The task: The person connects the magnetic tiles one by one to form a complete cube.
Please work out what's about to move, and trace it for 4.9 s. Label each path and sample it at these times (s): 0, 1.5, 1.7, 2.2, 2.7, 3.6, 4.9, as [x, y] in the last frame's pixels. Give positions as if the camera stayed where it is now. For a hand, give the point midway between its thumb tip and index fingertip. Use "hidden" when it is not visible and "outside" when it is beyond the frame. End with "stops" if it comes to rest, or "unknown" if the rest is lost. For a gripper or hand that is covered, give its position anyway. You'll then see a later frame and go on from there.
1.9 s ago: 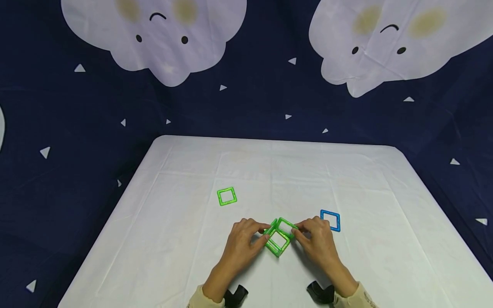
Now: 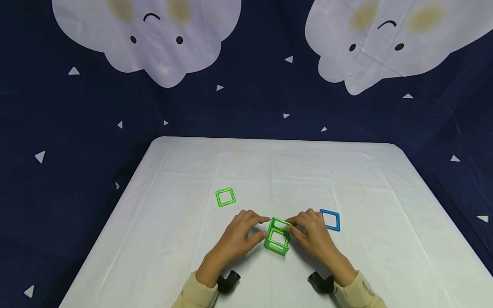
right hand: [287, 227] [274, 192] [268, 187] [256, 181] [244, 184] [228, 192] [229, 191]

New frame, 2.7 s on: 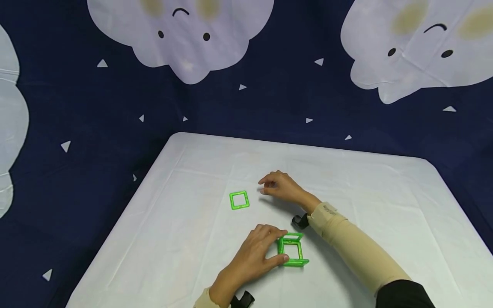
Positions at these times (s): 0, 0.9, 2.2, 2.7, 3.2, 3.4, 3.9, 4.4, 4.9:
green square magnetic tile: [240, 200] [239, 200] [240, 201] [241, 203] [243, 205] [246, 198] [264, 192] [286, 196] [309, 212]
right hand: [261, 188] [244, 195] [245, 195] [248, 199] [248, 202] [252, 196] [271, 193] [293, 199] [315, 217]

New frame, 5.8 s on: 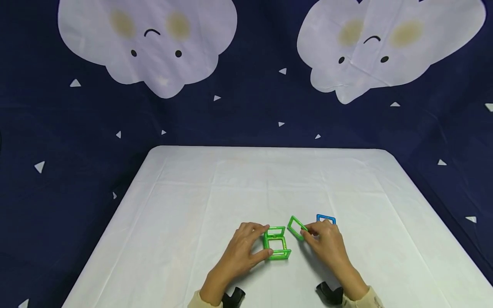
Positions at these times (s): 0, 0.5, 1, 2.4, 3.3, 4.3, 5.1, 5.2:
green square magnetic tile: [297, 228] [296, 237] [291, 240] [287, 241] stops
blue square magnetic tile: [327, 223] [327, 223] [327, 223] [327, 224] [327, 224] [321, 218] [296, 227] [294, 227]
right hand: [303, 231] [302, 240] [296, 245] [332, 224] [332, 225] [327, 222] [302, 230] [300, 230]

